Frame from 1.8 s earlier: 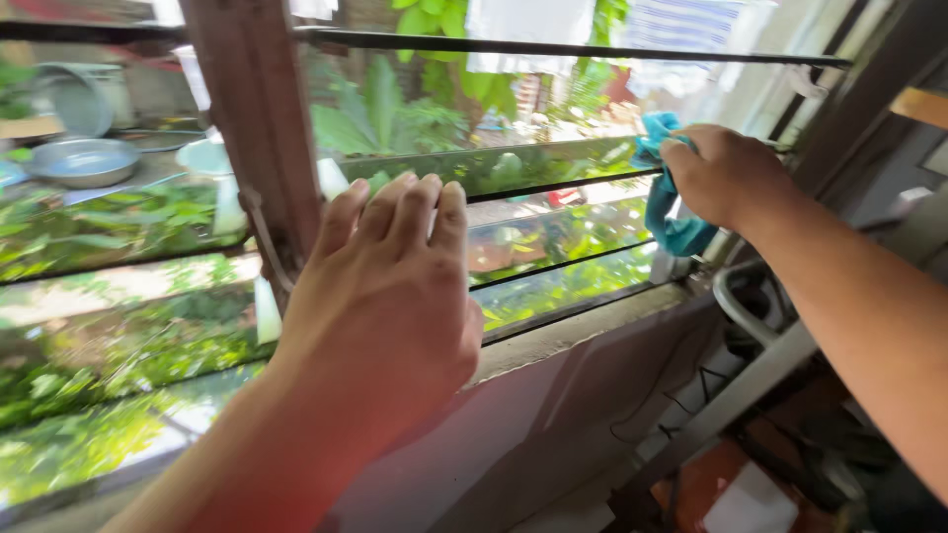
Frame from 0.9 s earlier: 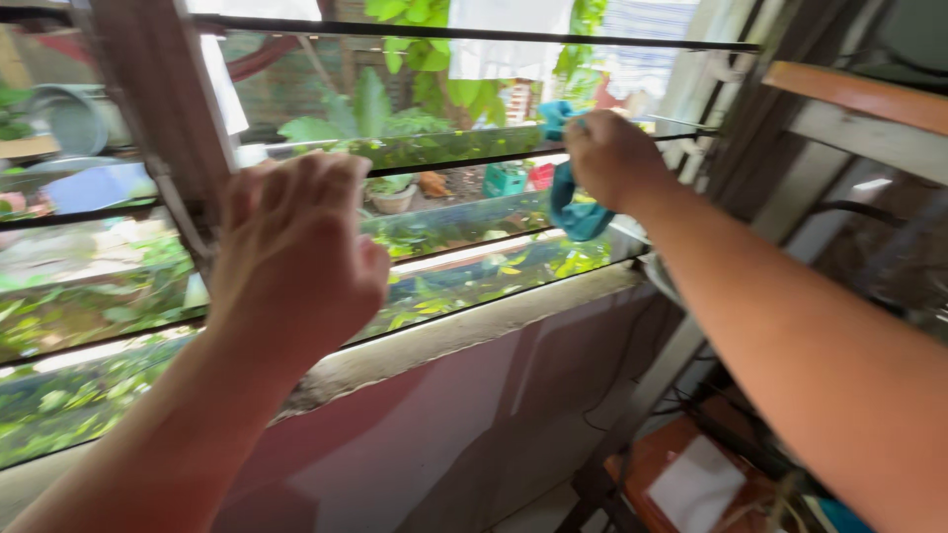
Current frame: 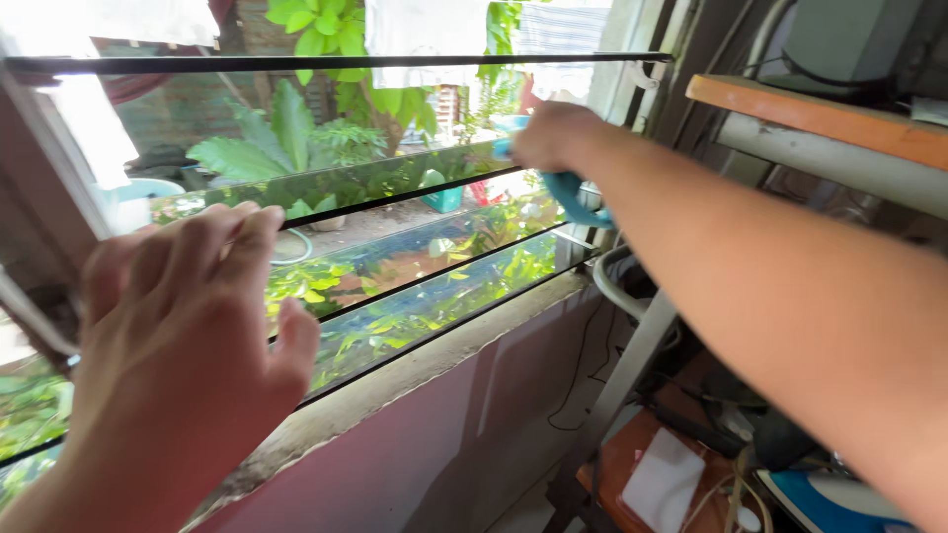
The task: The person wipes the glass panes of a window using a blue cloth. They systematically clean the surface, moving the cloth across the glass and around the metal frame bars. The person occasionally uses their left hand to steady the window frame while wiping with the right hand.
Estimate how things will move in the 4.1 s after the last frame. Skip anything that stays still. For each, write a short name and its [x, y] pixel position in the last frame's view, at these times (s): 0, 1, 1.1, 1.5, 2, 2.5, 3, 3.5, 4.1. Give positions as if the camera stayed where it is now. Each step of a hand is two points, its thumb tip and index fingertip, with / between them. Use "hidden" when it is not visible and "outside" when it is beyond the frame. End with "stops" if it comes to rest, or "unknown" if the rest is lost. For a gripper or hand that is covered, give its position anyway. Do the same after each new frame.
blue cloth: [560, 181] [522, 203] [546, 191] [370, 240] [383, 248] [417, 219] [154, 202] [242, 154] [108, 196]
left hand: [294, 308]/[257, 209] [279, 309]/[263, 204] [277, 310]/[261, 203] [265, 319]/[247, 205] [250, 317]/[212, 209] [102, 359]/[28, 230] [198, 267]/[226, 229] [108, 317]/[72, 234] [117, 386]/[69, 255]
right hand: [505, 136]/[528, 153] [490, 151]/[485, 140] [514, 145]/[513, 146] [338, 188]/[362, 173] [324, 179]/[350, 195] [370, 170]/[353, 156] [97, 97]/[112, 93] [223, 190]/[243, 154] [119, 209]/[186, 220]

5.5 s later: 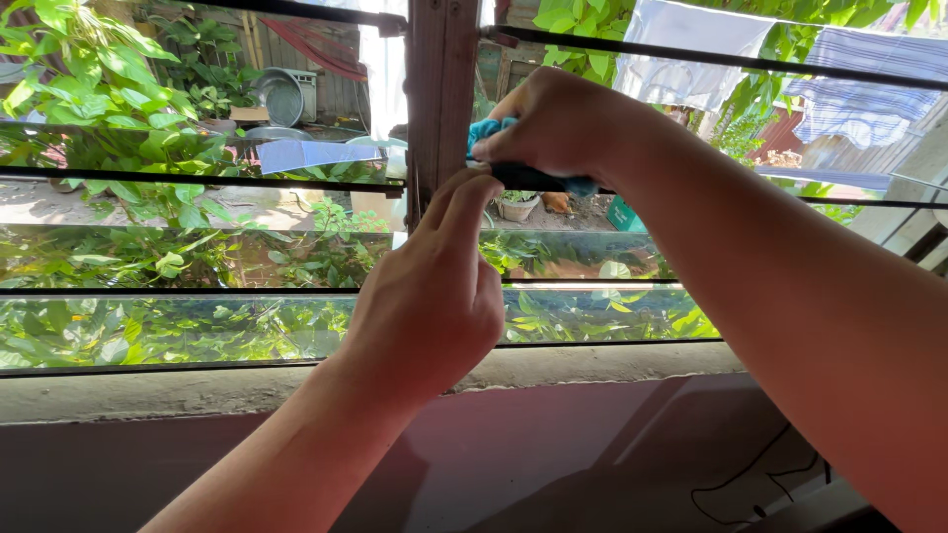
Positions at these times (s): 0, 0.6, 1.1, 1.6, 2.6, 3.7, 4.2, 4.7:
blue cloth: [504, 160] [542, 185] [509, 170] [492, 168] [528, 231] [544, 253] [624, 194] [582, 194]
left hand: [475, 264]/[486, 186] [469, 248]/[491, 188] [435, 217]/[471, 186] [432, 231]/[475, 208] [482, 233]/[501, 178] [484, 250]/[503, 192] [474, 255]/[489, 194] [465, 263]/[489, 197]
right hand: [480, 156]/[490, 149] [507, 170]/[513, 165] [485, 186]/[501, 182] [472, 195]/[480, 163] [529, 191]/[497, 181] [564, 206]/[528, 193] [614, 140]/[614, 151] [561, 167]/[581, 185]

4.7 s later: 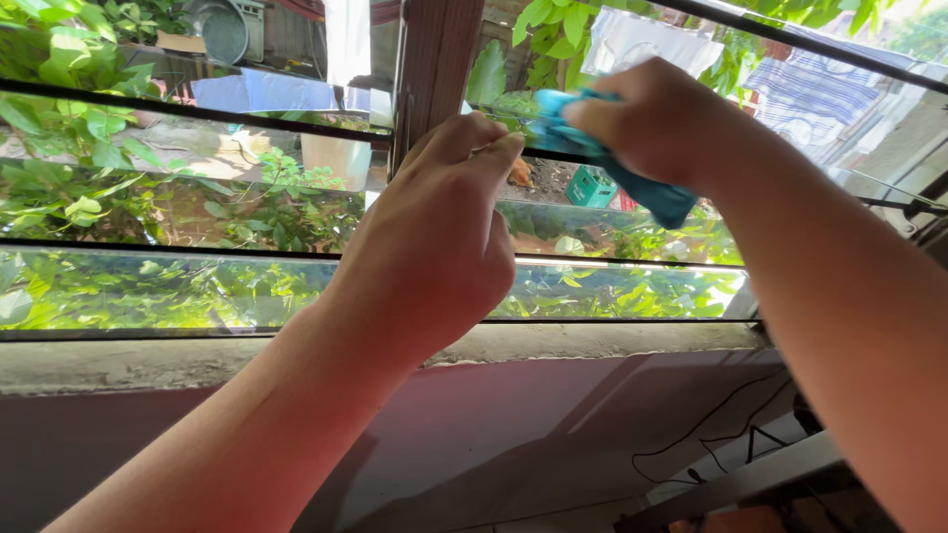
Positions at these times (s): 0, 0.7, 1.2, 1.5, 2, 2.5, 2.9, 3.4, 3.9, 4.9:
blue cloth: [592, 148] [687, 163] [609, 189] [743, 187] [705, 174] [666, 134] [774, 175] [808, 166] [785, 174] [755, 179]
left hand: [480, 210]/[510, 138] [476, 214]/[513, 165] [472, 209]/[511, 175] [484, 198]/[522, 173] [589, 193]/[592, 93] [591, 203]/[609, 105] [582, 226]/[598, 117] [604, 207]/[618, 112] [617, 205]/[638, 100] [640, 196]/[654, 90]
right hand: [576, 116]/[591, 140] [651, 139]/[662, 158] [574, 128]/[591, 147] [703, 132]/[711, 150] [706, 118]/[717, 137] [651, 113]/[673, 136] [706, 118]/[725, 141] [736, 123]/[748, 151] [746, 126]/[749, 155] [718, 122]/[758, 148]

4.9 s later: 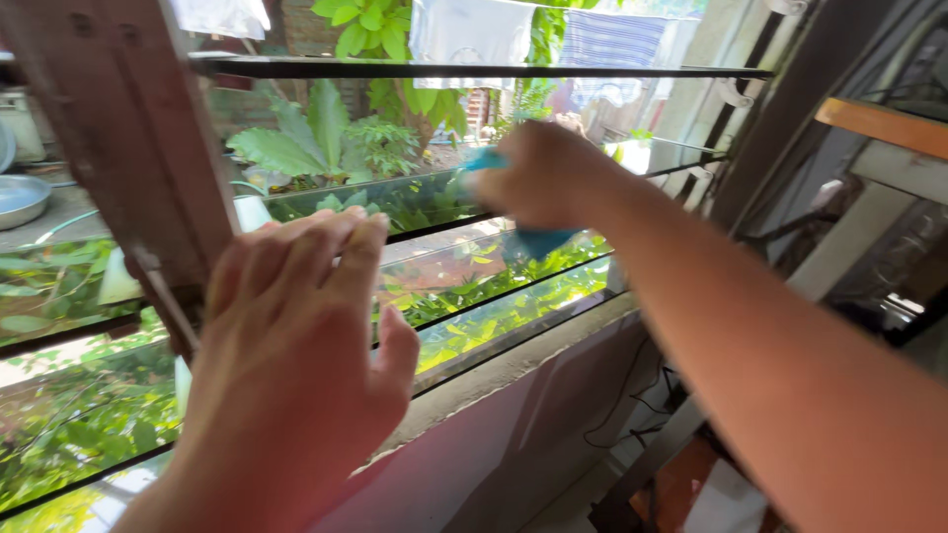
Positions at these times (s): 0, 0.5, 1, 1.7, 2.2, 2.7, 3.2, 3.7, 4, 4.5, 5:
blue cloth: [526, 225] [605, 208] [540, 191] [553, 183] [656, 189] [676, 176] [720, 205] [730, 213] [708, 203] [680, 211] [642, 228]
left hand: [393, 314]/[367, 213] [460, 279]/[417, 238] [491, 360]/[462, 236] [490, 373]/[463, 249] [507, 384]/[472, 248] [509, 386]/[470, 255] [522, 368]/[485, 245] [520, 360]/[483, 238] [518, 361]/[480, 236] [514, 365]/[480, 234] [512, 375]/[482, 241]
right hand: [476, 187]/[520, 197] [567, 171]/[581, 184] [534, 211]/[542, 231] [558, 200]/[579, 216] [620, 173]/[642, 171] [652, 151]/[669, 150] [688, 164]/[707, 153] [695, 162]/[719, 149] [685, 164]/[705, 153] [727, 182]/[699, 156] [656, 201]/[630, 175]

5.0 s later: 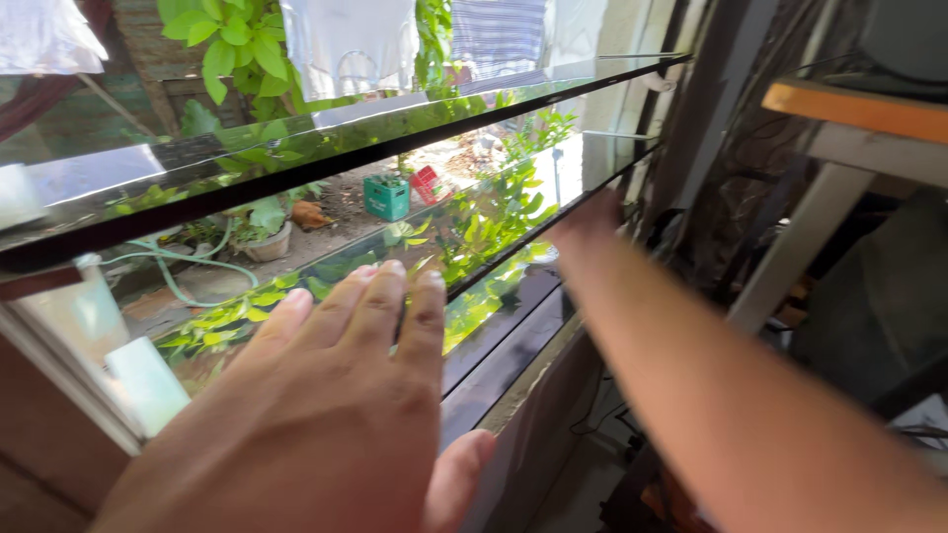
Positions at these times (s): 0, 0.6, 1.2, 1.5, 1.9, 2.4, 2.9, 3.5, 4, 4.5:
blue cloth: [570, 219] [569, 216] [534, 242] [546, 232] [474, 277] [483, 267] [528, 240] [441, 234] [359, 337] [124, 349]
left hand: [473, 438]/[410, 281] [471, 450]/[410, 283] [476, 437]/[408, 268] [472, 436]/[410, 266] [479, 414]/[409, 267] [475, 412]/[404, 261] [485, 415]/[393, 263] [187, 436]/[161, 328] outside outside
right hand: [580, 190]/[551, 166] [622, 175]/[593, 151] [578, 173]/[545, 149] [595, 183]/[561, 160] [526, 205]/[481, 180] [536, 198]/[496, 170] [577, 177]/[539, 142] [474, 186]/[445, 169] [315, 179]/[223, 215] outside/[63, 339]

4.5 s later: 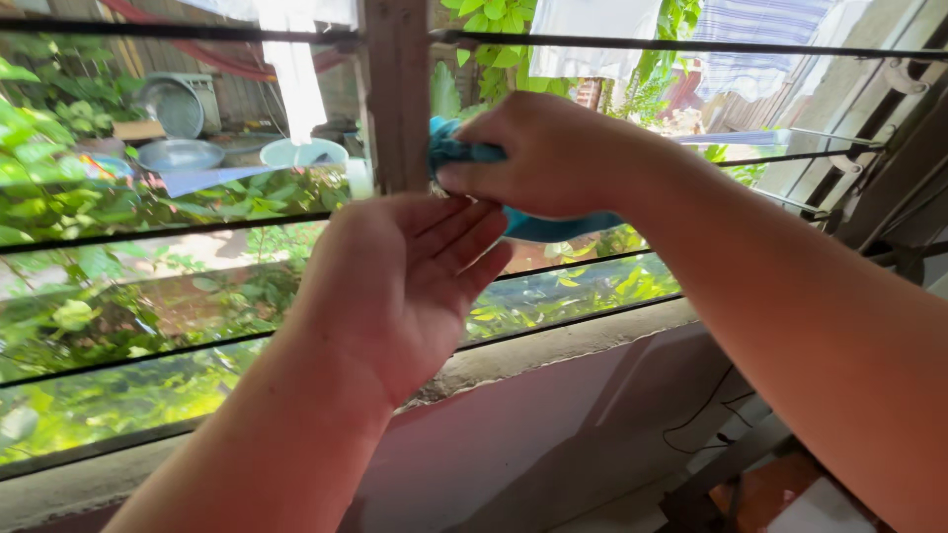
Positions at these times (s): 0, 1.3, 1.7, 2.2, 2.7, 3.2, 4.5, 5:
blue cloth: [496, 185] [578, 217] [584, 217] [586, 214] [580, 198] [574, 190] [580, 181] [600, 178]
left hand: [437, 198]/[467, 193] [511, 270]/[503, 167] [509, 285]/[506, 178] [508, 285]/[509, 178] [514, 271]/[512, 205] [517, 288]/[521, 225] [530, 285]/[534, 214] [506, 225]/[506, 185]
right hand: [450, 183]/[466, 174] [503, 173]/[520, 188] [499, 172]/[513, 182] [508, 160]/[517, 181] [506, 173]/[531, 177] [516, 178]/[513, 183] [522, 162]/[530, 159] [549, 156]/[558, 163]

